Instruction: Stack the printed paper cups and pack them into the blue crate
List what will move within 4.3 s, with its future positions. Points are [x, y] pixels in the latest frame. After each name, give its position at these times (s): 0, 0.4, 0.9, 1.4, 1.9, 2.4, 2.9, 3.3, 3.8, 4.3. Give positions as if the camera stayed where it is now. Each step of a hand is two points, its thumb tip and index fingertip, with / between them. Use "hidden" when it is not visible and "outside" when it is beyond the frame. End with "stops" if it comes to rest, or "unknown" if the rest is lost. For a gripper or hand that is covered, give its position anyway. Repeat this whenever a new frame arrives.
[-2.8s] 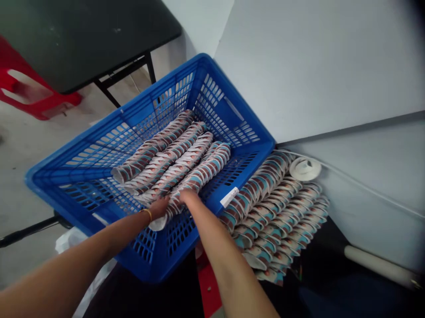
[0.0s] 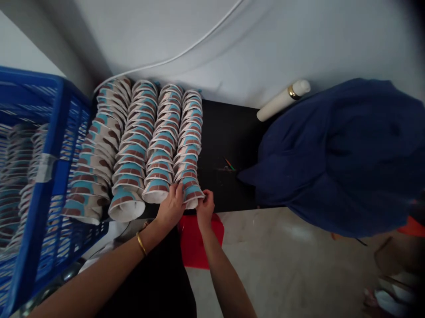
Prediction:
single printed paper cup: [192, 194] [189, 194] [187, 195] [190, 191] [189, 189] [190, 189] [191, 189] [191, 189] [193, 207] outside
stack of printed paper cups: [188, 161] [188, 161] [187, 165] [188, 160] [187, 161] [187, 162] [189, 163] [189, 160] [195, 170] [23, 141]
left hand: [182, 199]/[183, 182] [177, 193]/[180, 179] [175, 192]/[178, 179] [177, 185]/[183, 173] [175, 183]/[182, 169] [176, 183]/[181, 169] [176, 184]/[182, 170] [175, 185]/[183, 170] [182, 200]/[191, 182] outside
right hand: [201, 195]/[199, 191] [196, 194]/[196, 186] [192, 190]/[190, 185] [198, 183]/[197, 172] [194, 156]/[194, 149] [194, 153]/[193, 148] [188, 127]/[200, 122] [182, 128]/[201, 122] [191, 136]/[207, 125] outside

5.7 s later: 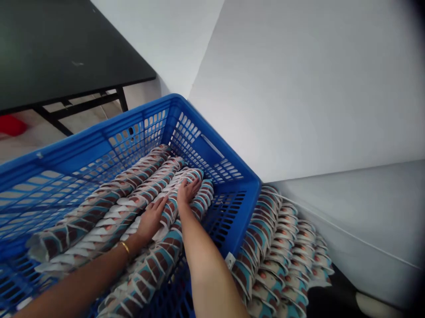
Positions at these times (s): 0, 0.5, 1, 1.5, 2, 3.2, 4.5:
stack of printed paper cups: [175, 198] [171, 202] [183, 207] stops
short stack of printed paper cups: [320, 262] [320, 262] [320, 262] [318, 265] [324, 260] [344, 299] outside
left hand: [156, 217]/[167, 197] [151, 222]/[157, 198] outside outside [342, 291]/[344, 278] [353, 311]/[357, 299] outside
right hand: [185, 179]/[197, 178] [205, 192]/[212, 178] outside [326, 287]/[342, 277] [320, 271]/[327, 263] [353, 311]/[361, 315] outside

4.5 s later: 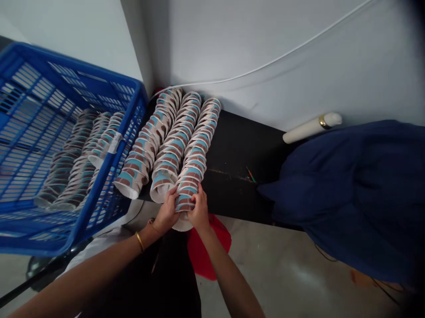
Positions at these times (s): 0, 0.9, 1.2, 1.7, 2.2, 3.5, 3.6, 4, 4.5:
short stack of printed paper cups: [185, 201] [187, 200] [187, 201] [185, 198] [184, 199] [188, 201] [187, 200] [189, 204] [164, 193]
stack of printed paper cups: [193, 168] [193, 168] [193, 168] [193, 168] [193, 173] [193, 172] [192, 174] [194, 176] [187, 156]
left hand: [182, 206]/[181, 196] [183, 204]/[183, 196] [184, 206]/[184, 195] [179, 203]/[181, 193] [178, 202]/[180, 192] [179, 201]/[184, 188] [179, 201]/[184, 188] [181, 205]/[187, 190] [157, 213]/[161, 191]
right hand: [189, 205]/[192, 203] [194, 207]/[194, 200] [194, 205]/[195, 200] [189, 202]/[191, 198] [198, 186]/[198, 177] [196, 154]/[206, 148] [194, 154]/[206, 149] [192, 155]/[206, 149] [180, 136]/[212, 127]

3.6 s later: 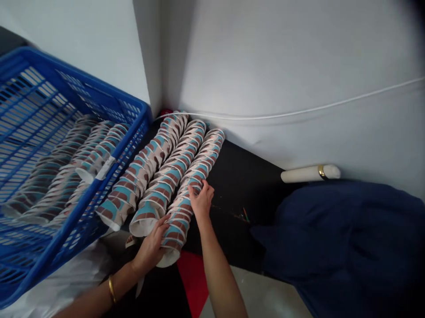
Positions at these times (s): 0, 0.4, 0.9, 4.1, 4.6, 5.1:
short stack of printed paper cups: [173, 240] [174, 249] [149, 252] hidden hidden hidden
stack of printed paper cups: [183, 208] [184, 211] [173, 205] [67, 200] [66, 203] [66, 203]
left hand: [163, 240]/[171, 227] [165, 247]/[174, 232] [132, 278]/[142, 251] [95, 168]/[91, 157] [60, 165]/[66, 154] [131, 231]/[139, 219]
right hand: [189, 186]/[203, 180] [187, 187]/[202, 181] [176, 182]/[212, 173] [24, 222]/[14, 213] [125, 231]/[123, 226] [156, 214]/[159, 215]

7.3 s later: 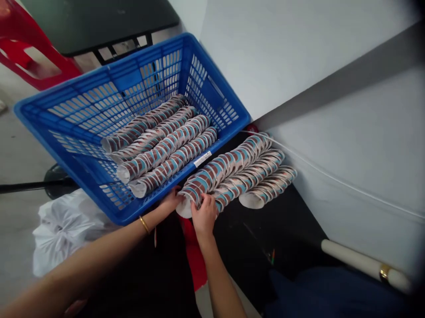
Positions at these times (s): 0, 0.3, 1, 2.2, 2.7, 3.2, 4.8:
stack of printed paper cups: [203, 181] [203, 182] [203, 181] [204, 181] [204, 182] [203, 182] [171, 115]
right hand: [195, 200]/[201, 194] [197, 202]/[201, 194] [196, 202]/[200, 193] [215, 181]/[217, 176] [229, 167]/[237, 163] [219, 160]/[236, 164] [189, 99]/[194, 101]

